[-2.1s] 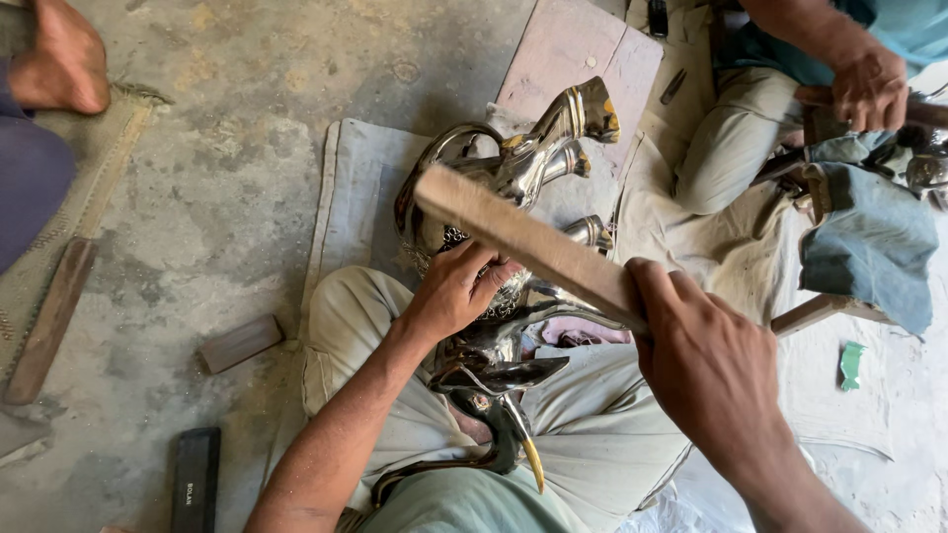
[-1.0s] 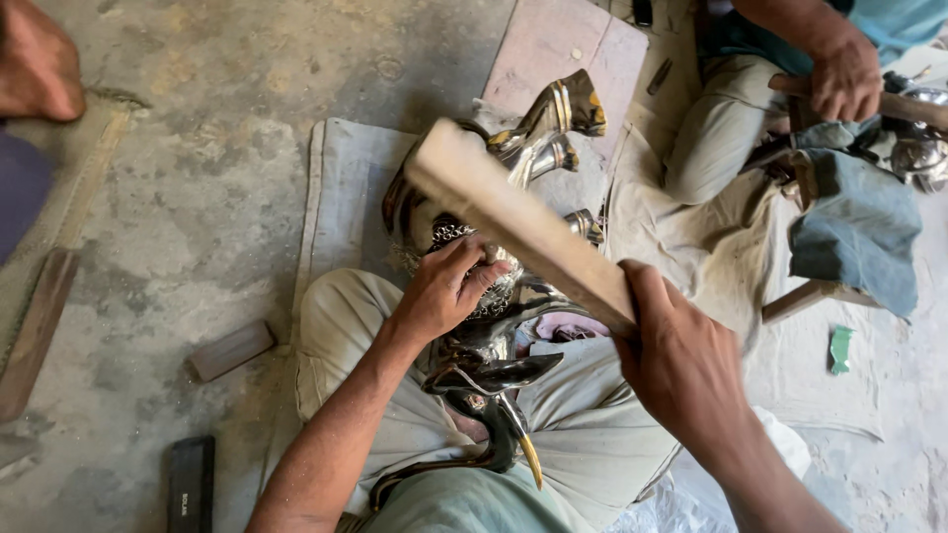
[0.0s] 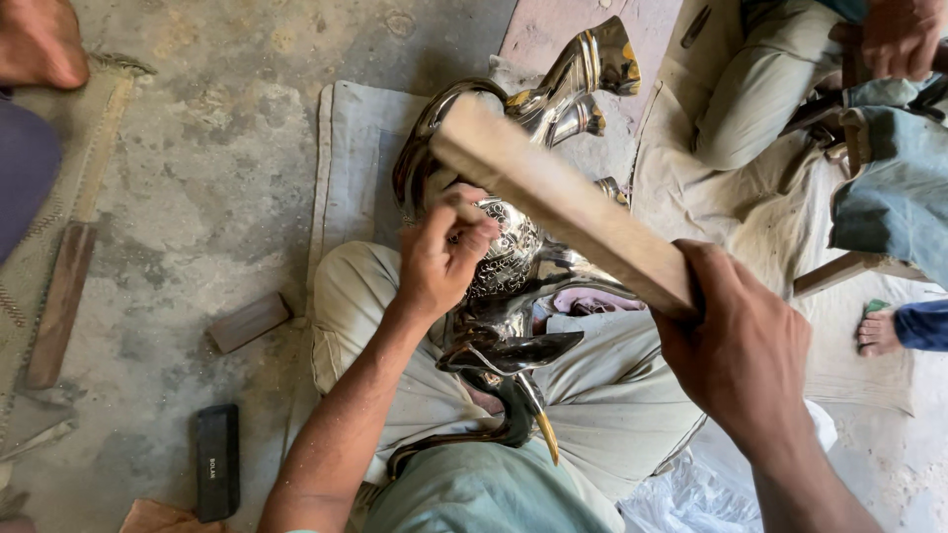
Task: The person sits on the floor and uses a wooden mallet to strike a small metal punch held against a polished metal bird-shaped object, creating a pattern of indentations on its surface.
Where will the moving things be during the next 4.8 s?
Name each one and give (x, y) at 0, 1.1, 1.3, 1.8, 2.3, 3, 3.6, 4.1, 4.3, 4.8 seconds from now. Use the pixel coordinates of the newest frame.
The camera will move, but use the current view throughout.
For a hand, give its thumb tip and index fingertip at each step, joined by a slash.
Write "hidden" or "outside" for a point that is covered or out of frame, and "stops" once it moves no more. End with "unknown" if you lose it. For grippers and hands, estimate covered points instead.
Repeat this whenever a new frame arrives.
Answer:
long wooden mallet stick: (585, 219) (636, 159) (615, 199) (635, 239) (648, 275) (543, 200) (541, 189) (520, 169) (531, 203) (522, 207)
small metal punch: (471, 215) (479, 233) (482, 236) (482, 243) (479, 237) (475, 229) (473, 232) (472, 235) stops
left hand: (487, 224)/(485, 212) (503, 240)/(493, 222) (502, 242)/(491, 224) (506, 249)/(495, 236) (480, 239)/(473, 211) (500, 236)/(488, 232) (494, 244)/(486, 223) (493, 243)/(486, 221) (492, 244)/(485, 230) (493, 248)/(487, 238)
right hand: (655, 304)/(682, 254) (689, 250)/(697, 218) (702, 256)/(698, 213) (694, 266)/(693, 228) (698, 293)/(697, 254) (633, 240)/(635, 194) (648, 228)/(644, 200) (631, 242)/(625, 202) (623, 223)/(621, 203) (615, 224)/(608, 200)

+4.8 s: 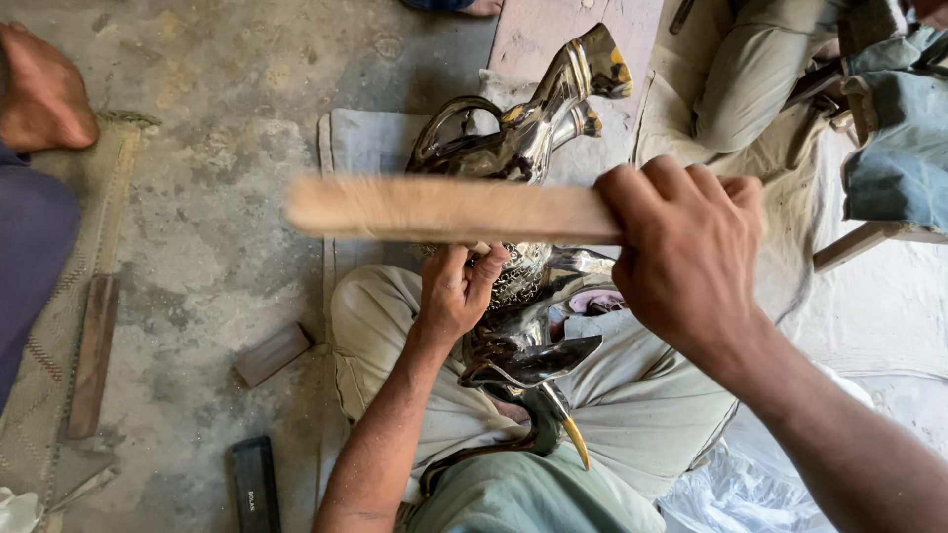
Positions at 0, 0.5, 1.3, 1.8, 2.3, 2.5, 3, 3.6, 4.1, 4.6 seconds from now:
long wooden mallet stick: (526, 212) (558, 224) (620, 206) (608, 188) (614, 107) (572, 132) (596, 97) (594, 165) (577, 165) (514, 137)
small metal punch: (480, 247) (472, 246) (516, 224) (515, 216) (512, 205) (511, 202) (507, 198) (499, 200) (442, 210) (474, 216)
left hand: (501, 252)/(495, 243) (489, 245)/(490, 245) (536, 239)/(515, 224) (534, 231)/(521, 211) (530, 225)/(511, 212) (526, 223)/(514, 199) (521, 219)/(509, 192) (517, 215)/(506, 184) (466, 209)/(459, 205) (497, 221)/(483, 212)
right hand: (619, 219)/(610, 196) (649, 234)/(641, 212) (671, 246)/(678, 204) (662, 208)/(658, 188) (654, 196)/(650, 163) (648, 194)/(644, 162) (657, 180)/(648, 158) (665, 184)/(659, 174) (663, 190)/(667, 155) (661, 196)/(632, 124)

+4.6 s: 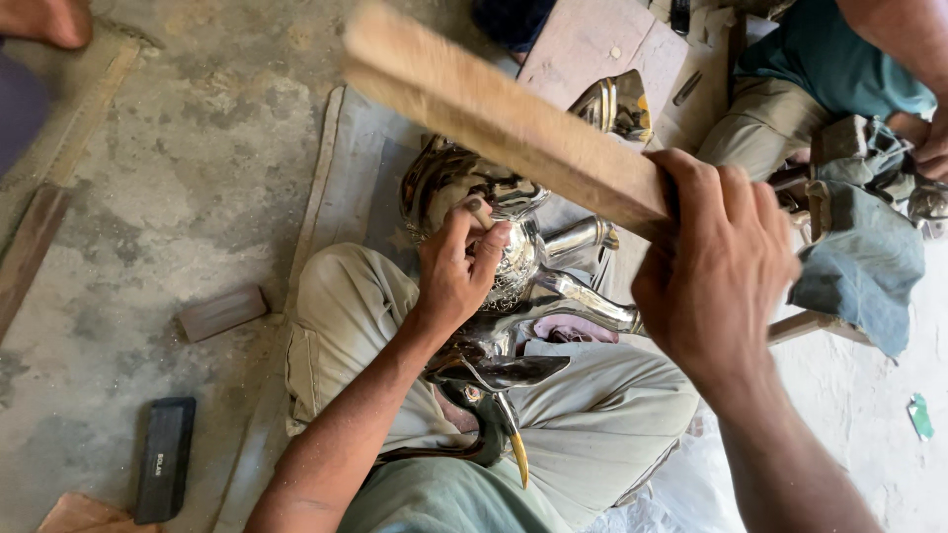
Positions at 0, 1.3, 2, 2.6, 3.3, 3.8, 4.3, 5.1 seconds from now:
long wooden mallet stick: (548, 148) (564, 185) (545, 187) (513, 106) (530, 183) (547, 204) (533, 210) (641, 108)
small metal punch: (481, 216) (481, 211) (481, 214) (477, 214) (475, 219) (479, 227) (473, 232) (443, 211)
left hand: (503, 226)/(491, 214) (503, 220)/(490, 202) (507, 216)/(496, 215) (500, 220)/(488, 200) (499, 224)/(491, 213) (499, 224)/(490, 226) (495, 230)/(489, 224) (469, 214)/(448, 191)
right hand: (669, 237)/(663, 164) (645, 202)/(632, 174) (636, 200)/(615, 171) (617, 206)/(613, 159) (627, 197)/(610, 170) (619, 207)/(598, 181) (602, 204)/(598, 174) (654, 232)/(703, 185)

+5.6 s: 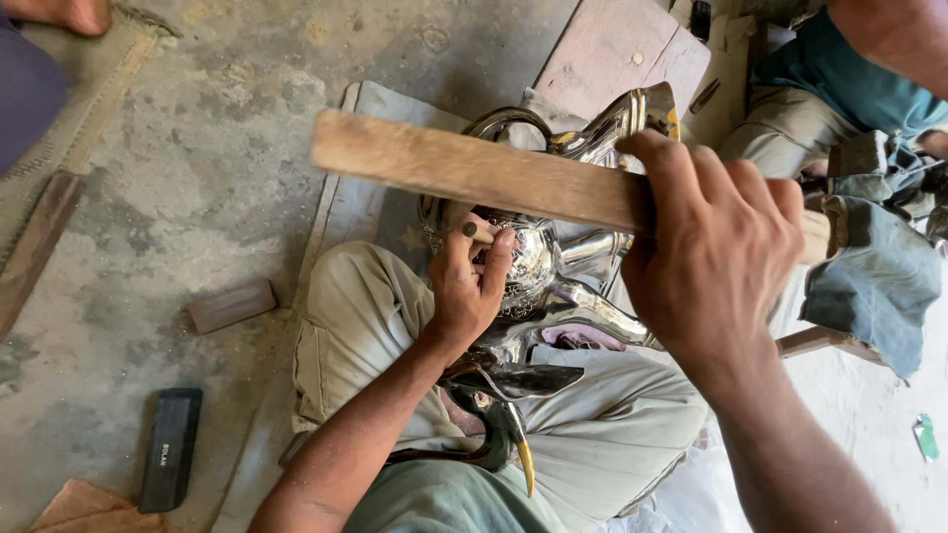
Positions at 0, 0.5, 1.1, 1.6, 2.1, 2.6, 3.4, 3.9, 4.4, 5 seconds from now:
long wooden mallet stick: (563, 190) (541, 202) (576, 197) (587, 203) (580, 194) (611, 212) (598, 224) (531, 182) (485, 176) (543, 199)
left hand: (509, 233)/(495, 234) (507, 229)/(497, 229) (510, 222)/(502, 218) (515, 224)/(509, 220) (517, 226)/(502, 219) (521, 230)/(507, 235) (488, 227)/(486, 232) (498, 233)/(488, 227) (493, 229)/(484, 219) (496, 227)/(492, 214)
right hand: (663, 211)/(640, 156) (618, 214)/(606, 187) (631, 198)/(612, 168) (627, 191)/(615, 180) (640, 197)/(626, 181) (672, 217)/(654, 198) (673, 244)/(666, 218) (629, 220)/(616, 178) (602, 198)/(589, 173) (596, 182)/(575, 165)

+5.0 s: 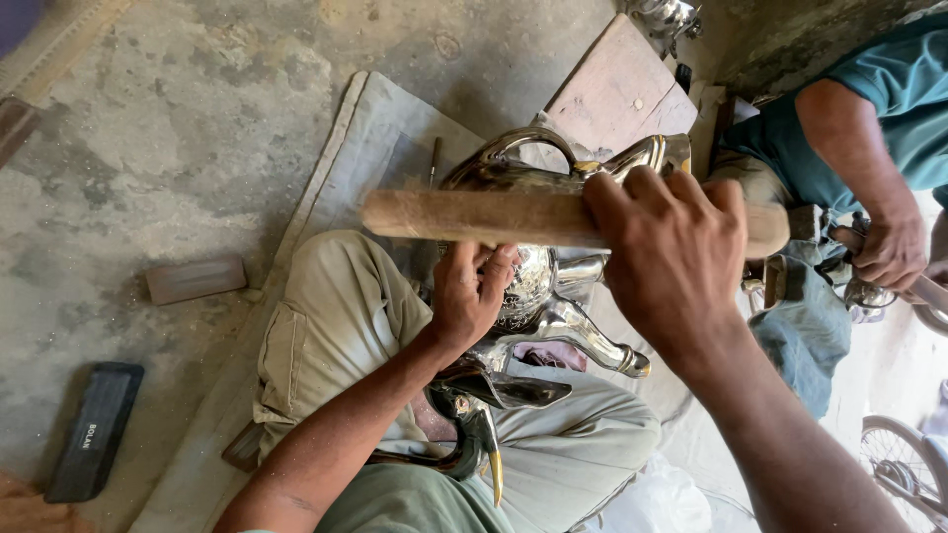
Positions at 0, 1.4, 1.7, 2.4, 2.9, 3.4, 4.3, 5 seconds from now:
long wooden mallet stick: (572, 221) (585, 225) (588, 223) (600, 247) (532, 208) (576, 246) (566, 187) (519, 181)
small metal punch: (489, 247) (492, 249) (492, 247) (488, 264) (490, 249) (486, 255) (489, 230) (488, 224)
left hand: (515, 239)/(511, 226) (522, 242)/(512, 236) (521, 246)/(510, 233) (516, 255)/(511, 243) (514, 253)/(505, 246) (511, 257)/(507, 251) (513, 235)/(500, 233) (509, 231)/(500, 225)
right hand: (624, 213)/(609, 194) (629, 217)/(613, 198) (635, 221)/(627, 210) (648, 254)/(637, 234) (658, 253)/(648, 231) (661, 263)/(651, 248) (686, 277)/(686, 195) (650, 229)/(640, 208)

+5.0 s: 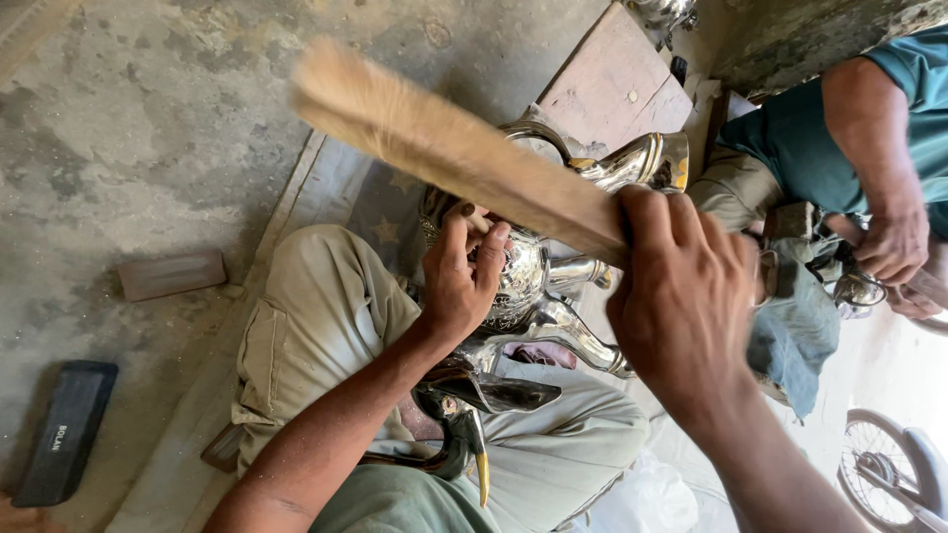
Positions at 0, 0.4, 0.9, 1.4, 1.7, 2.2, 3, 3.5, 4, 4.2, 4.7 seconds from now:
long wooden mallet stick: (511, 178) (482, 149) (474, 137) (478, 155) (506, 157) (497, 185) (497, 145) (487, 202) (464, 190) (410, 133) (441, 156)
small metal punch: (478, 221) (478, 219) (481, 221) (483, 220) (448, 220) (467, 225) (453, 234) stops
left hand: (500, 229)/(492, 222) (501, 227)/(492, 218) (501, 228)/(493, 212) (503, 232)/(493, 219) (468, 221)/(459, 209) (490, 231)/(482, 218) (481, 239)/(468, 237) (486, 240)/(474, 242) (481, 234)/(472, 235) (480, 236)/(472, 225) (482, 237)/(473, 220)
right hand: (646, 230)/(636, 208) (649, 222)/(630, 196) (636, 219)/(626, 196) (630, 216)/(621, 205) (668, 234)/(655, 200) (633, 210)/(615, 193) (627, 229)/(637, 196) (589, 233)/(573, 187) (572, 219)/(560, 189) (592, 217)/(574, 174) (593, 202)/(578, 173)

